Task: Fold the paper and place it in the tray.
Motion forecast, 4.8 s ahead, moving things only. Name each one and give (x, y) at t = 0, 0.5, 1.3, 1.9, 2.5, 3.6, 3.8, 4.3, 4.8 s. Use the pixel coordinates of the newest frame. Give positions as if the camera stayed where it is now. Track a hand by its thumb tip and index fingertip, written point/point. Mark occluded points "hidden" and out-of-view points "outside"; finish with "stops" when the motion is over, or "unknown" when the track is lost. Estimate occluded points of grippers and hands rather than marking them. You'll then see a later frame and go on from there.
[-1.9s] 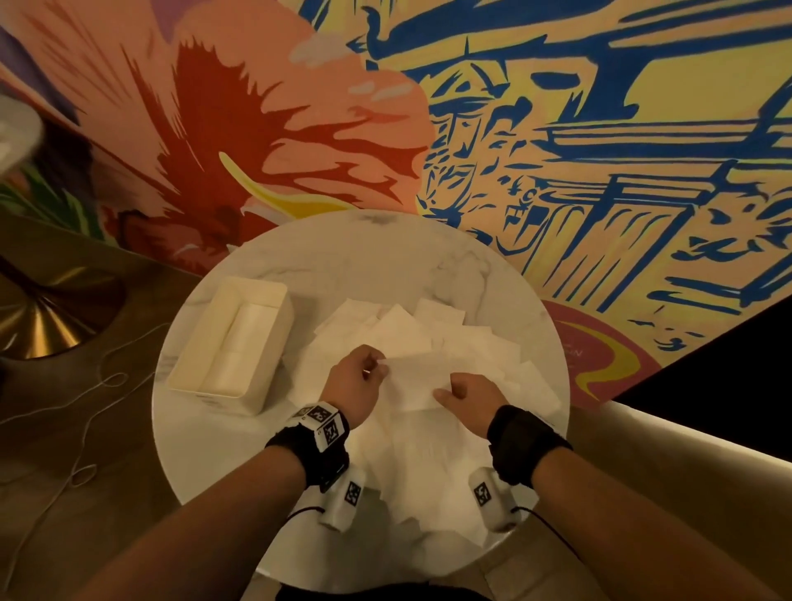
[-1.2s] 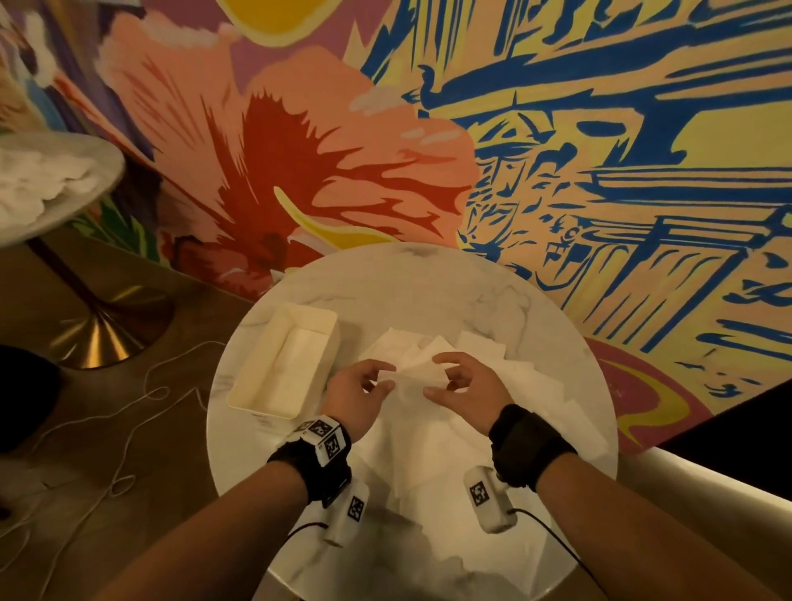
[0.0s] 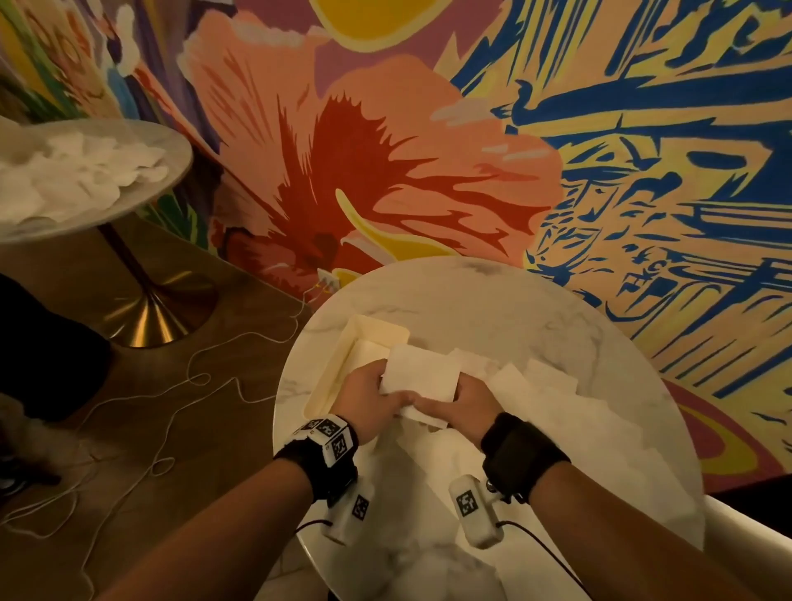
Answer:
white paper sheet: (421, 378) (376, 378) (367, 363) stops
white paper sheet: hidden hidden hidden hidden hidden (519, 446) (526, 426) (512, 437) (482, 409)
left hand: (415, 393)/(409, 372) (372, 385)/(366, 371) (322, 382)/(321, 361) (323, 382)/(322, 363) (403, 376)/(407, 357) (504, 494)/(476, 449) (507, 465)/(480, 403) (478, 413)/(484, 408) (474, 411)/(467, 404)
right hand: (412, 401)/(420, 379) (396, 358)/(398, 355) (384, 344)/(387, 345) (381, 347)/(387, 335) (480, 356)/(479, 362) (535, 457)/(542, 456) (537, 434)/(543, 429) (524, 425)/(526, 425) (492, 408)/(494, 409)

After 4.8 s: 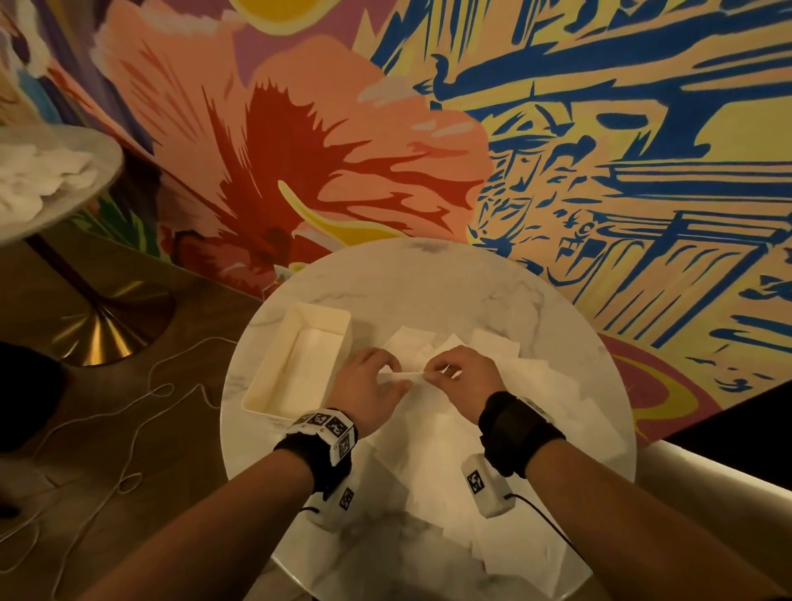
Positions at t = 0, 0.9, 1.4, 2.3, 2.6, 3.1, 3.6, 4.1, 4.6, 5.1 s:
white paper sheet: (407, 377) (372, 374) (346, 347) (291, 385) (297, 393) (296, 394) (299, 387) stops
left hand: (407, 381)/(400, 374) (352, 342)/(358, 342) (334, 354)/(326, 338) (270, 410)/(258, 360) (269, 409)/(258, 361) (269, 410)/(258, 362) (270, 408)/(258, 347) (377, 384)/(380, 357) (441, 445)/(436, 419) (456, 426)/(445, 417)
right hand: (425, 376)/(425, 376) (389, 342)/(386, 344) (356, 361)/(370, 334) (309, 364)/(311, 365) (313, 376)/(314, 377) (310, 377)/(310, 378) (319, 344)/(323, 336) (468, 375)/(472, 379) (484, 442)/(485, 434) (495, 450)/(485, 437)

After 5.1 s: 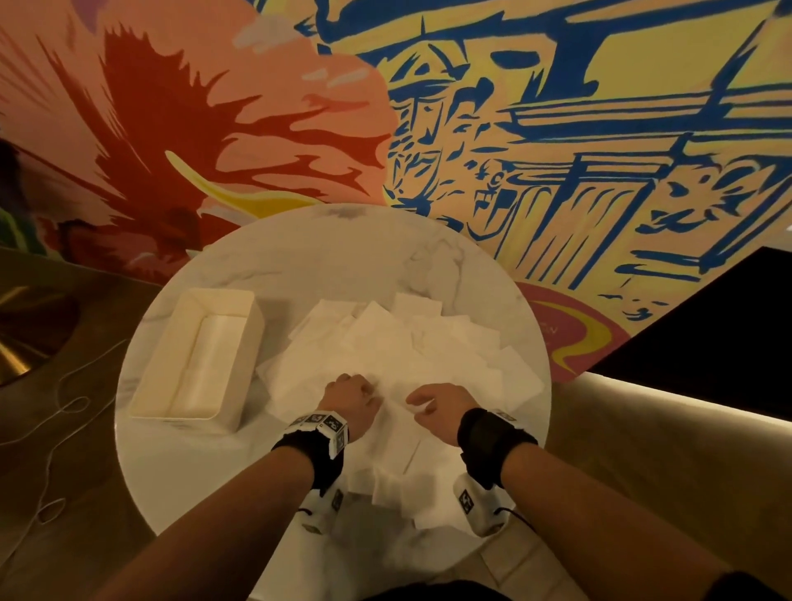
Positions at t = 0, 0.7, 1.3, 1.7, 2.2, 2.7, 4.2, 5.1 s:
white paper sheet: (390, 427) (365, 366) (313, 342) (310, 345) (300, 347) (241, 325) (220, 337) (220, 337)
left hand: (379, 394)/(368, 387) (341, 342)/(337, 348) (291, 338)/(291, 340) (304, 334)/(308, 337) (288, 357)/(278, 329) (198, 353)/(193, 331) (140, 367)/(149, 354) (337, 399)/(345, 390)
right hand: (418, 411)/(409, 401) (375, 359)/(391, 338) (335, 334)/(332, 334) (318, 336)/(313, 335) (320, 321)/(314, 320) (264, 299)/(262, 302) (221, 308)/(221, 302) (419, 368)/(424, 371)

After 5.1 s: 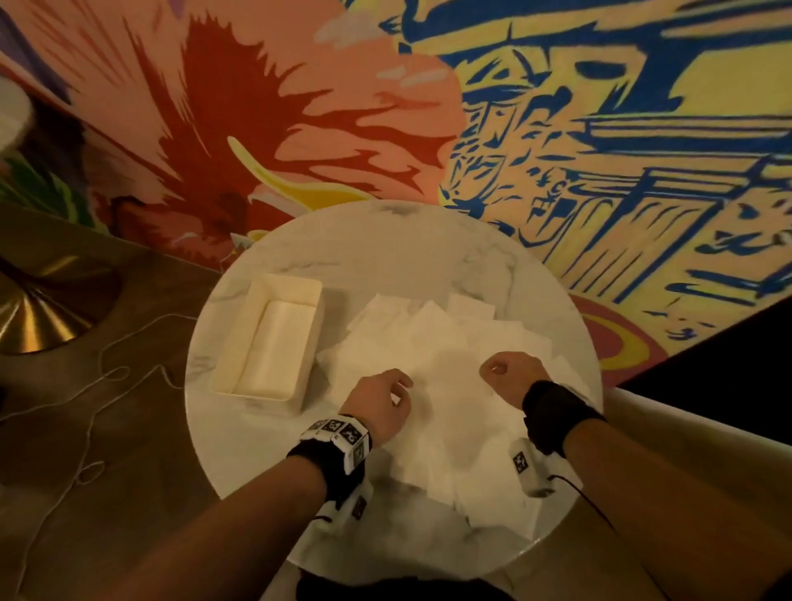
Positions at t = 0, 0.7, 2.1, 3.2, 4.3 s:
white paper sheet: hidden (465, 412) (397, 351) (324, 324) (269, 367)
left hand: (406, 393)/(412, 385) (444, 415)/(430, 381) (394, 338)/(394, 340) (269, 340)/(277, 336) (211, 372)/(220, 351)
right hand: (482, 370)/(485, 373) (494, 402)/(494, 400) (400, 344)/(398, 344) (351, 295)/(347, 298) (284, 342)/(287, 351)

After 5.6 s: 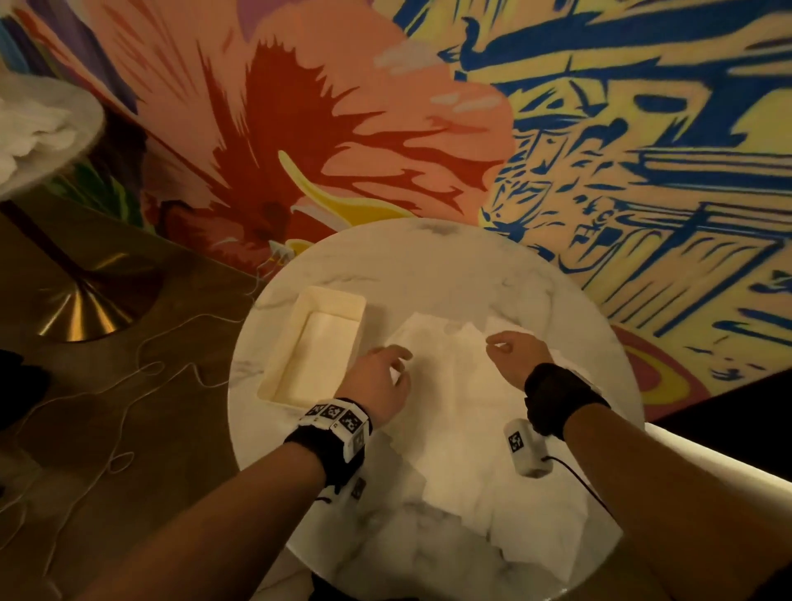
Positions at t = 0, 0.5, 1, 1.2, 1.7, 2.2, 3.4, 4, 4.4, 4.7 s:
white paper sheet: hidden hidden (493, 440) (486, 417) (456, 350) (433, 354) (434, 345) (427, 367) (423, 346) (400, 350)
left hand: (407, 371)/(412, 354) (467, 419)/(455, 400) (479, 417)/(471, 419) (465, 390)/(459, 394) (443, 352)/(432, 342) (412, 349)/(415, 326) (421, 346)/(413, 344) (415, 343)/(410, 341) (411, 340)/(401, 335) (382, 363)/(382, 345)
right hand: (489, 347)/(486, 343) (525, 421)/(522, 414) (525, 429)/(518, 419) (520, 407)/(515, 397) (473, 362)/(470, 359) (450, 350)/(461, 317) (451, 339)/(452, 333) (440, 337)/(438, 337) (430, 355)/(432, 344) (420, 332)/(423, 322)

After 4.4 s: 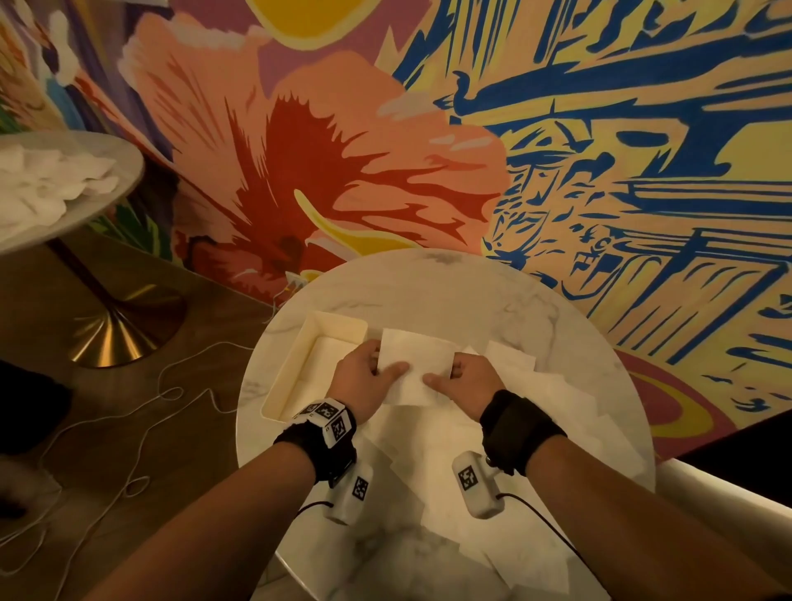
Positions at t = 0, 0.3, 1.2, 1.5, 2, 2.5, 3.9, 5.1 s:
white paper sheet: (416, 367) (394, 371) (325, 353) (324, 358) (331, 357) stops
white paper sheet: hidden hidden hidden hidden hidden hidden (506, 457) (420, 377)
left hand: (403, 361)/(395, 356) (377, 383)/(377, 366) (275, 378)/(274, 365) (273, 380)/(276, 366) (276, 379)/(277, 361) (367, 378)/(372, 371) (486, 420)/(476, 418) (405, 370)/(403, 368)
right hand: (423, 375)/(426, 366) (413, 353)/(417, 344) (340, 336)/(341, 338) (340, 340)/(342, 340) (337, 334)/(342, 321) (435, 360)/(439, 365) (528, 443)/(528, 434) (436, 372)/(433, 371)

